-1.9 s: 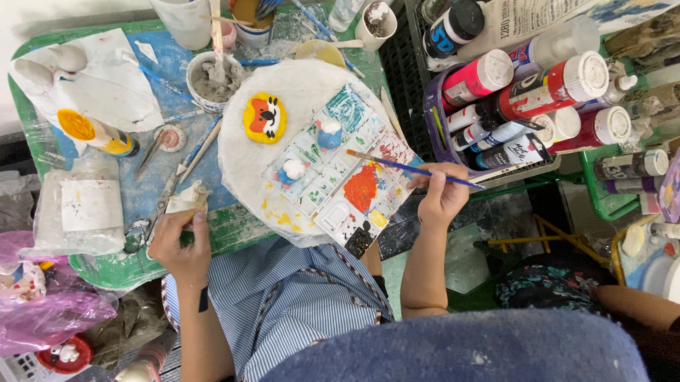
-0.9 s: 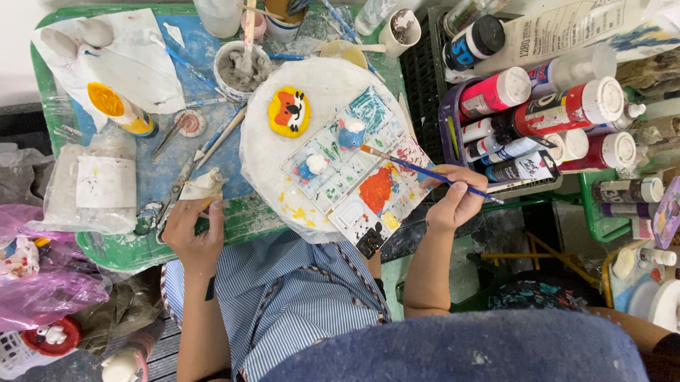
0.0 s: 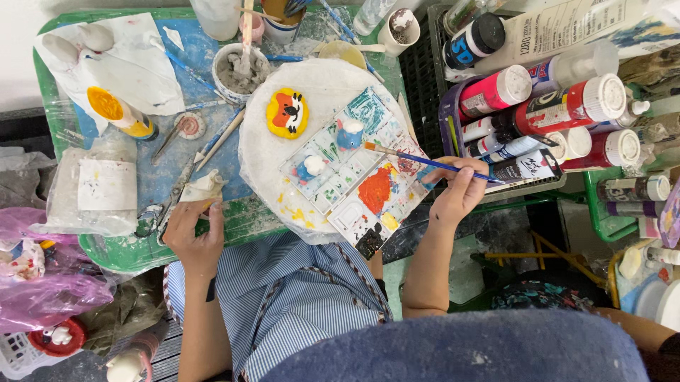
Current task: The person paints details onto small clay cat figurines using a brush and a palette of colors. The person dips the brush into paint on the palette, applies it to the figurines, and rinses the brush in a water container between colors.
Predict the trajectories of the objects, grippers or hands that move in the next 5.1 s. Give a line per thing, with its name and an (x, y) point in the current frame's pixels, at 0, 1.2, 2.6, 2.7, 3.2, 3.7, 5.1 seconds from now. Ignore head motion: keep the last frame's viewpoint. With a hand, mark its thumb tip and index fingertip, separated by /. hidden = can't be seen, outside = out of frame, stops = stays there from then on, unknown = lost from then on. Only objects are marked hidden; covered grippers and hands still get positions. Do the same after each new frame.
blue-handled flat paintbrush: (433, 163) (450, 187) (482, 210) (483, 211) (481, 210) (479, 212) (434, 203)
round white turntable: (325, 145) (325, 145) (305, 146) (305, 147) (309, 145) (314, 150) (314, 150)
paint-stained palette: (360, 171) (364, 170) (344, 161) (346, 154) (339, 122) (311, 103) (311, 103)
yellow clay cat face: (287, 112) (287, 112) (257, 122) (253, 135) (280, 189) (340, 202) (340, 202)
left hand: (214, 204)/(213, 200) (229, 191)/(218, 181) (291, 242)/(297, 226) (294, 248)/(302, 236) (239, 242)/(232, 242) (261, 239)/(259, 233) (179, 248)/(182, 222)
right hand: (469, 169)/(459, 165) (459, 195)/(470, 204) (486, 221)/(488, 217) (491, 223)/(491, 219) (496, 224)/(493, 222) (500, 227)/(490, 222) (447, 204)/(446, 211)

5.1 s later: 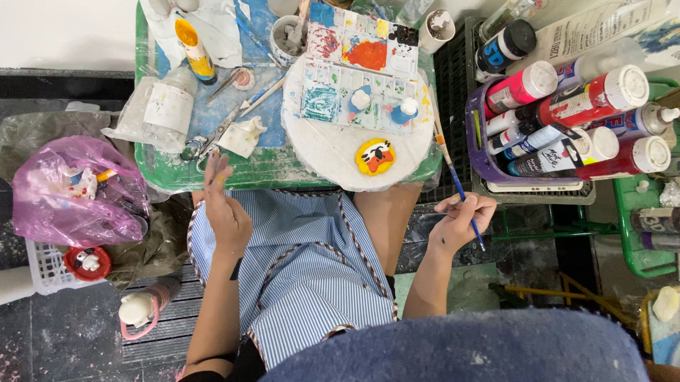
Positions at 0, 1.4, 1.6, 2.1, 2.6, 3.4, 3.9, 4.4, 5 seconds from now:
blue-handled flat paintbrush: (461, 192) (334, 196) (333, 195) (299, 139) (308, 131) stops
left hand: (223, 191)/(231, 167) (333, 215)/(334, 207) (332, 213)/(334, 205) (302, 160)/(291, 163) (313, 142)/(303, 151) (317, 144)/(304, 155) (298, 162)/(298, 159) (285, 174)/(277, 152) (287, 180)/(276, 155)
right hand: (474, 196)/(472, 203) (332, 222)/(333, 197) (331, 222)/(338, 199) (406, 199)/(413, 199) (405, 200)/(417, 200) (396, 201)/(402, 199) (406, 197)/(408, 192) (362, 183)/(405, 152) (354, 172)/(394, 135)

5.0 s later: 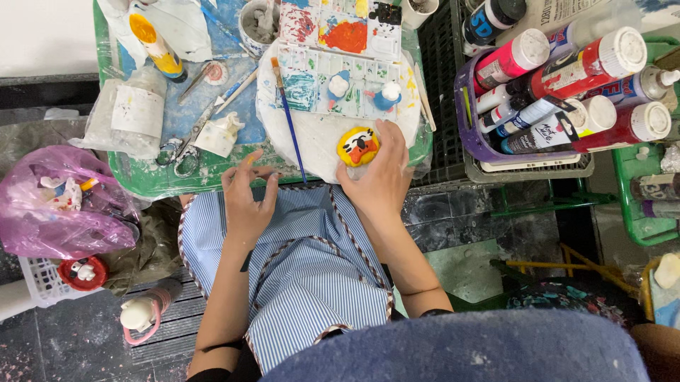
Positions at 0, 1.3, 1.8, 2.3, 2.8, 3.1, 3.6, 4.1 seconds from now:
blue-handled flat paintbrush: (289, 120) (289, 120) (290, 125) (289, 156) (417, 179) (398, 194) (410, 200) (452, 177)
left hand: (274, 177)/(259, 152) (308, 176)/(309, 178) (313, 183)/(311, 186) (294, 214)/(292, 214) (342, 214)/(342, 194) (327, 194)/(328, 168) (331, 199)/(334, 172) (326, 195)/(328, 170)
right hand: (342, 164)/(381, 123) (388, 174)/(404, 160) (378, 181)/(405, 153) (400, 176)/(417, 174) (426, 196)/(429, 194) (406, 205)/(410, 199) (416, 209)/(418, 202) (460, 194)/(467, 190)

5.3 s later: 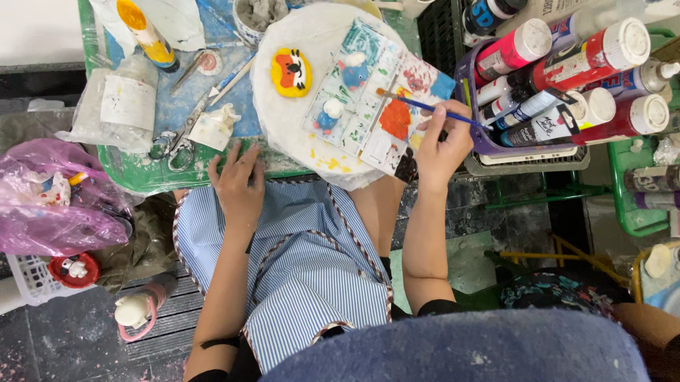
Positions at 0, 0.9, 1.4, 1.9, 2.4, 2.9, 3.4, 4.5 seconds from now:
blue-handled flat paintbrush: (436, 109) (406, 167) (360, 169) (371, 166) (361, 183) (347, 192) (355, 185) (411, 181)
paint-stained palette: (380, 101) (381, 99) (383, 88) (379, 86) (376, 83) (374, 83) (372, 81) (358, 69)
yellow clay cat face: (291, 72) (292, 82) (295, 108) (297, 115) (297, 119) (296, 121) (299, 126) (324, 140)
left hand: (258, 161)/(256, 149) (293, 177)/(295, 159) (297, 185)/(297, 166) (305, 189)/(302, 171) (308, 192)/(307, 174) (311, 195)/(311, 177) (314, 196)/(317, 180) (285, 183)/(289, 167)
right hand: (442, 108)/(442, 107) (417, 176)/(428, 172) (366, 175)/(374, 171) (376, 174)/(383, 171) (360, 188)/(367, 189) (352, 196)/(356, 196) (361, 188)/(366, 187) (419, 183)/(424, 181)

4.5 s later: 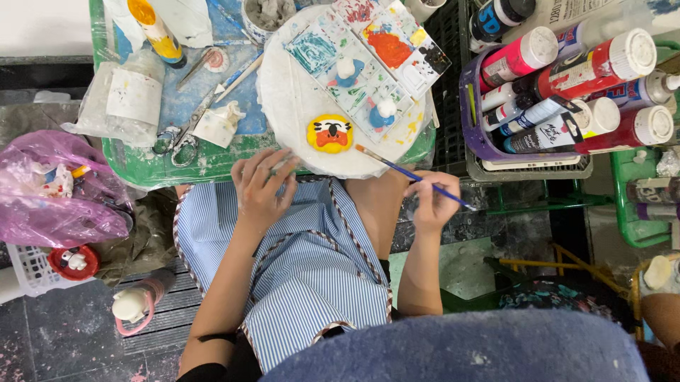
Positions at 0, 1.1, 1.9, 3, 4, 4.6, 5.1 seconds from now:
blue-handled flat paintbrush: (415, 177) (447, 178) (444, 170) (460, 108) (290, 96) (273, 94) (280, 91)
round white turntable: (342, 92) (341, 96) (349, 105) stops
paint-stained palette: (368, 64) (315, 56) (318, 66) stops
yellow clay cat face: (330, 134) (389, 119) stops
left hand: (290, 175)/(294, 159) (311, 183)/(319, 168) (273, 146)/(268, 145) (264, 109)/(268, 95) (295, 97)/(286, 88) (278, 96)/(271, 81) (285, 91)/(276, 64)
right hand: (423, 180)/(428, 179) (454, 180)/(461, 179) (461, 174)/(464, 180) (419, 128)/(441, 135) (465, 145)/(461, 134) (493, 128)/(488, 119) (462, 108)/(475, 85)

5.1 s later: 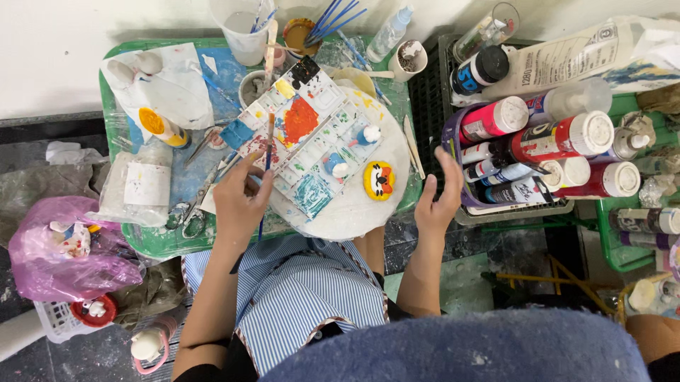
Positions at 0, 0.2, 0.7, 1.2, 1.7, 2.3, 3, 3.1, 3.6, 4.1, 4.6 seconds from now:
blue-handled flat paintbrush: (266, 175) (275, 176) (292, 184) (291, 183) (285, 184) (280, 180) (279, 11) outside (306, 12) (311, 18) (311, 18)
yellow clay cat face: (378, 180) (378, 180) (378, 180) (378, 180) (378, 180) (378, 180) (378, 180) (378, 180) (378, 180) (378, 180) (361, 178)
left hand: (270, 175)/(260, 153) (282, 169)/(270, 148) (298, 179)/(287, 177) (301, 178)/(286, 184) (218, 191)/(216, 186) (204, 201)/(204, 195) (203, 198)/(203, 195) (204, 198)/(203, 194) (207, 195)/(206, 194) (206, 195)/(202, 205) (217, 199)/(214, 202)
right hand: (434, 175)/(444, 155) (434, 175)/(467, 153) (418, 181)/(468, 153) (406, 182)/(453, 155) (315, 210)/(298, 206) (292, 212)/(287, 205) (283, 11)/outside (290, 2)/outside (316, 0)/outside (396, 142)/(433, 113) (345, 194)/(386, 158)

